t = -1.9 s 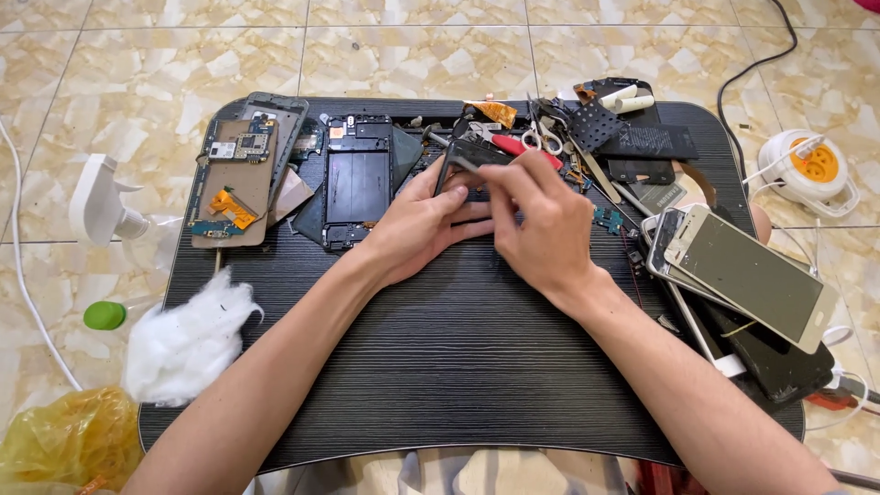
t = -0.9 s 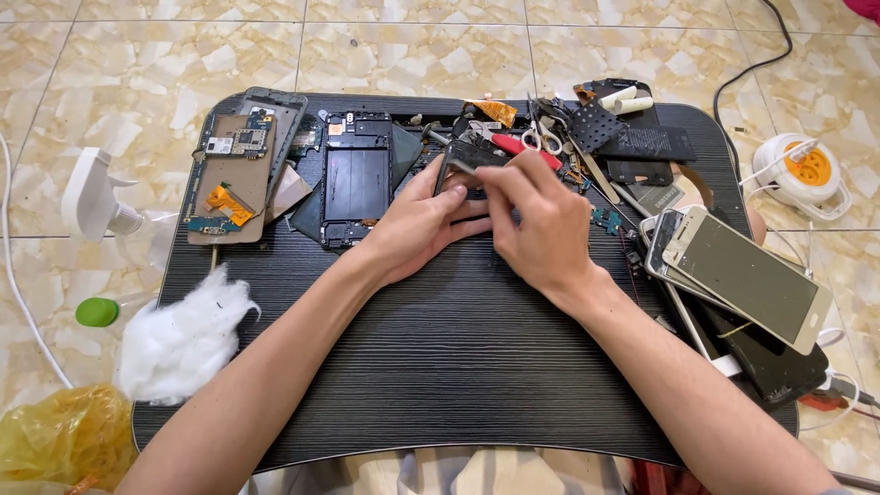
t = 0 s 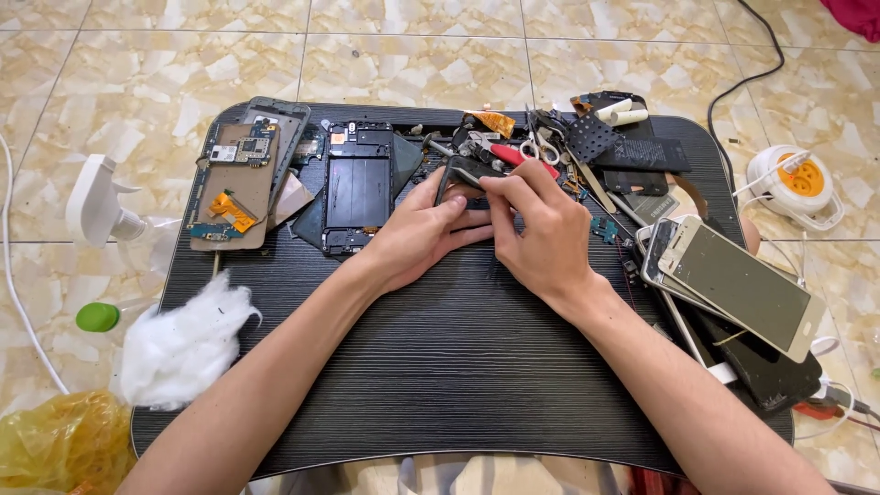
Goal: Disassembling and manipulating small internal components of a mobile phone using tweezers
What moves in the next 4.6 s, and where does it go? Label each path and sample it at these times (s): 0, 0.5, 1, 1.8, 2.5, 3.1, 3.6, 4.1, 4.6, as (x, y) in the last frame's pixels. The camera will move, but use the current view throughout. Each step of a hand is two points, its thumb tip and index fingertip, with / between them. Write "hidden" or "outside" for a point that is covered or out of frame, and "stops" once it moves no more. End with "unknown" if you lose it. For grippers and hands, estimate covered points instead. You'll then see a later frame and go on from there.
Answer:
metal tweezers: (473, 180) (472, 178) (475, 176) (451, 199) (453, 201) (451, 190) (443, 226) (446, 213) (446, 234)
left hand: (462, 200)/(481, 164) (461, 199)/(482, 165) (463, 205)/(485, 164) (419, 151)/(455, 149) (416, 135)/(458, 122) (422, 147)/(469, 141) (419, 154)/(459, 148) stops
right hand: (494, 187)/(479, 186) (494, 186)/(482, 184) (493, 183)/(484, 178) (478, 202)/(461, 199) (477, 199)/(463, 200) (477, 195)/(459, 186) (465, 220)/(451, 227) (470, 208)/(456, 214) (468, 225)/(454, 234)

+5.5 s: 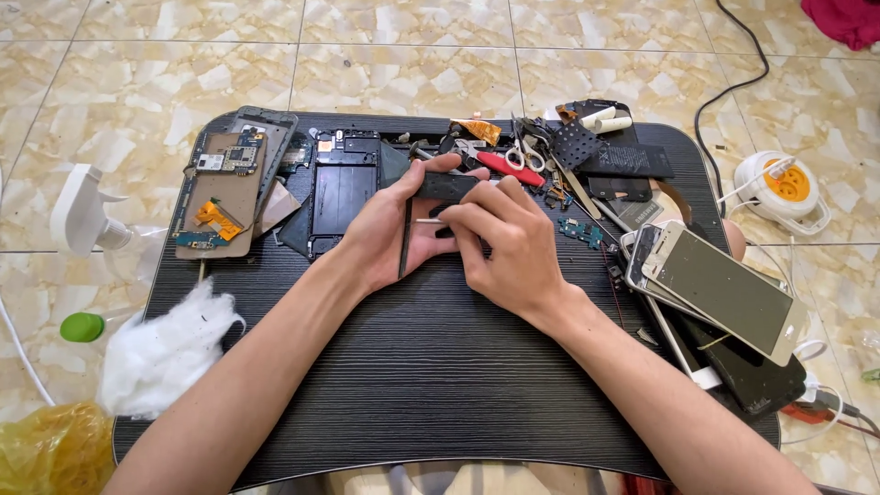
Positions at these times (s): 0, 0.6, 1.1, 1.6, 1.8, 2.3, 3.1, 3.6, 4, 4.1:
black U-shaped phone frame: (447, 187) (445, 185) (443, 185) (445, 189) (447, 189) (445, 191) (425, 177) (434, 182) stops
metal tweezers: (433, 220) (430, 233) (430, 250) (435, 226) (433, 248) (437, 231) (507, 217) (477, 216) stops
left hand: (418, 158)/(455, 156) (411, 160)/(449, 155) (411, 154)/(448, 152) (411, 159)/(446, 159) (414, 157)/(441, 166) (413, 160)/(436, 171) (386, 148)/(425, 143) (396, 149)/(440, 144) (395, 154)/(439, 150) (397, 156)/(440, 151)
right hand: (457, 214)/(443, 220) (454, 226)/(443, 234) (448, 238)/(439, 249) (456, 214)/(444, 226) (450, 233)/(443, 246) (456, 218)/(449, 231) (492, 201)/(475, 167) (441, 225)/(443, 206) (441, 217)/(443, 217) (439, 216)/(443, 217)

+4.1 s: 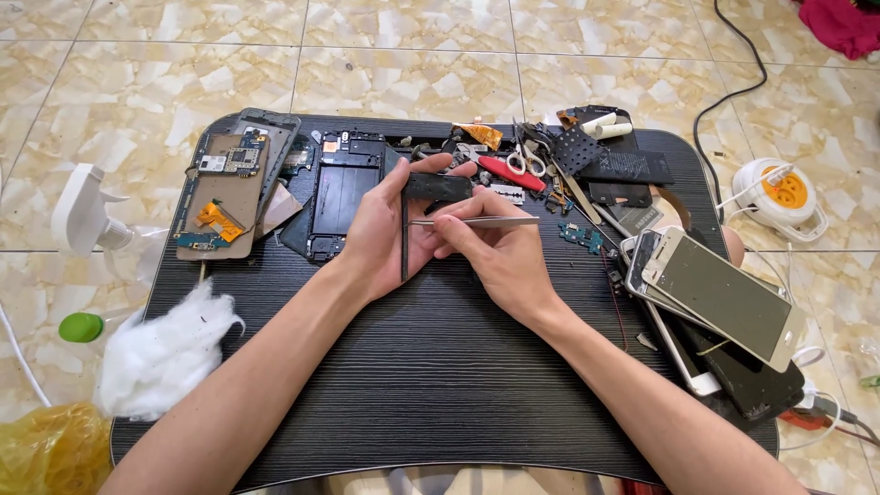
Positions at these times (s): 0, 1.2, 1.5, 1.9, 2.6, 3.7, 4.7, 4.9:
black U-shaped phone frame: (440, 187) (445, 191) (446, 192) (444, 193) (446, 196) (446, 193) (448, 220) (455, 222)
metal tweezers: (478, 223) (480, 234) (482, 233) (479, 223) (481, 224) (478, 248) (519, 185) (525, 180)
left hand: (400, 158)/(443, 155) (403, 154)/(448, 155) (406, 157)/(449, 157) (402, 158)/(446, 161) (408, 162)/(448, 164) (404, 153)/(446, 158) (445, 170)/(470, 185) (452, 179)/(458, 201)
right hand: (442, 219)/(446, 220) (437, 232)/(448, 241) (437, 237)/(447, 249) (446, 220)/(451, 228) (440, 225)/(450, 235) (436, 256)/(449, 267) (488, 183)/(488, 179) (494, 178)/(495, 176)

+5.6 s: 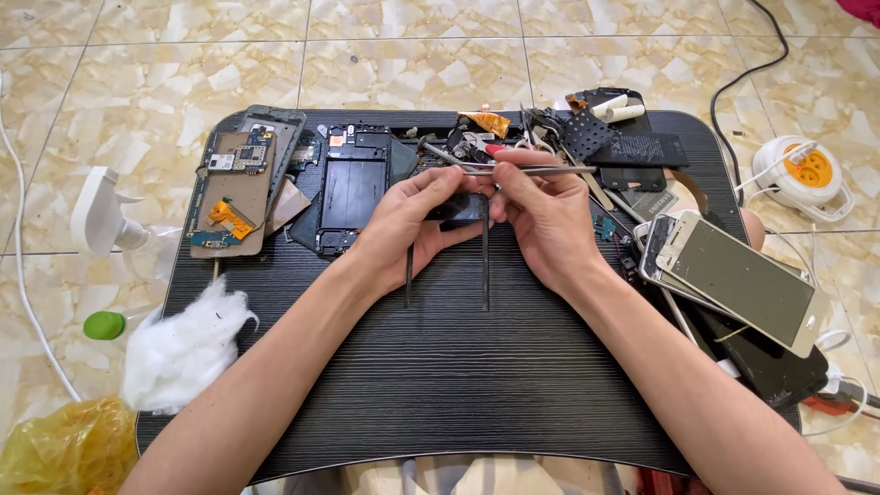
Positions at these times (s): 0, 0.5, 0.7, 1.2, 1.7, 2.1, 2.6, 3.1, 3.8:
black U-shaped phone frame: (459, 208) (453, 205) (455, 208) (463, 216) (466, 218) (467, 218) (467, 218) (461, 213) (468, 190)
left hand: (453, 167)/(467, 176) (440, 157)/(450, 173) (446, 160)/(458, 176) (454, 184)/(454, 198) (460, 178)/(464, 193) (457, 177)/(456, 198) (451, 165)/(455, 193) (437, 161)/(446, 190) (461, 179)/(443, 168)
right hand: (501, 166)/(502, 152) (512, 154)/(508, 142) (508, 161)/(504, 147) (501, 175)/(503, 160) (503, 170)/(505, 157) (502, 172)/(505, 160) (509, 169)/(511, 157) (510, 169)/(512, 150) (481, 188)/(492, 163)

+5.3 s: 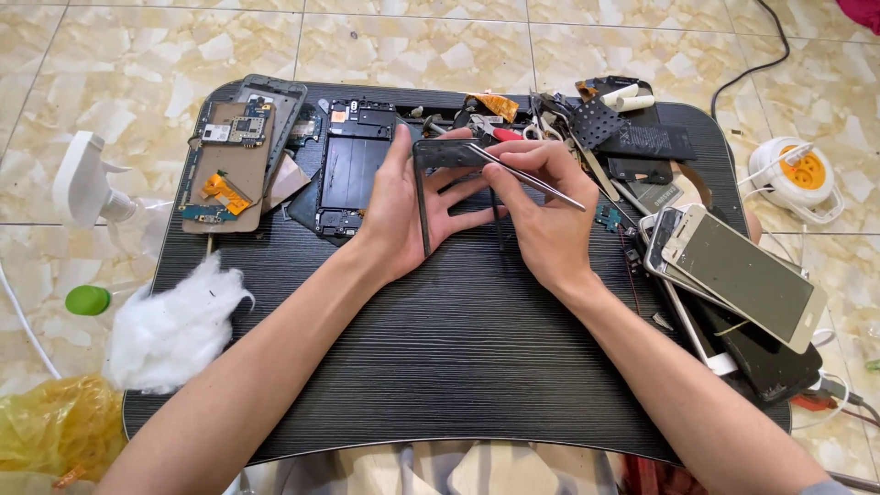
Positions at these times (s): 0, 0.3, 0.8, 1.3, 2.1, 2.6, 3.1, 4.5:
metal tweezers: (527, 176) (515, 186) (515, 180) (516, 180) (512, 187) (508, 188) (508, 190) (501, 199)
left hand: (398, 118)/(470, 125) (415, 129)/(476, 131) (413, 124)/(482, 135) stops
right hand: (482, 169)/(501, 165) (475, 167)/(489, 170) (472, 168)/(488, 170) (471, 172)/(487, 172) (480, 170)/(492, 169) (484, 174)/(492, 171) (476, 176)/(489, 176) (462, 182)/(474, 188)

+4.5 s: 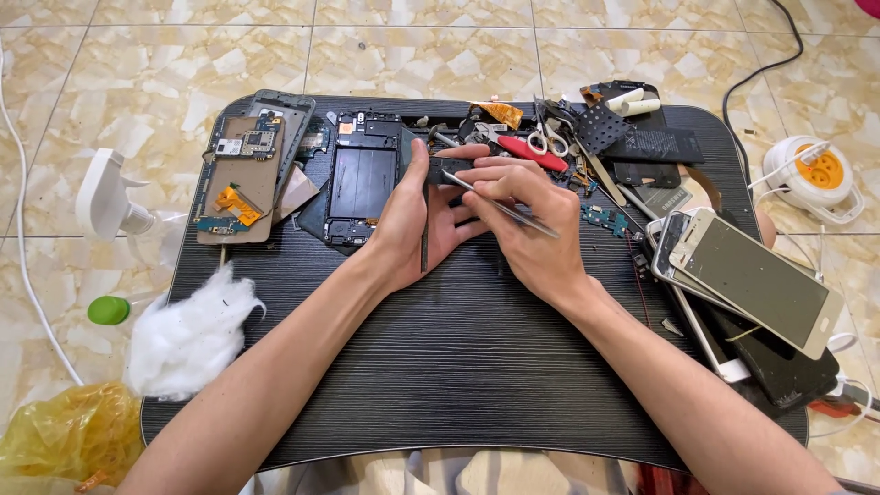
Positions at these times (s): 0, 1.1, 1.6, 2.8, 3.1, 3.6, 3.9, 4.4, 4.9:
right hand: (461, 190)/(473, 195) (459, 194)/(473, 200) (465, 186)/(482, 192) (474, 182)/(488, 189) (478, 181)/(491, 190) (478, 181)/(489, 191) (473, 184)/(489, 192) (471, 186)/(487, 195) (464, 188)/(481, 195)

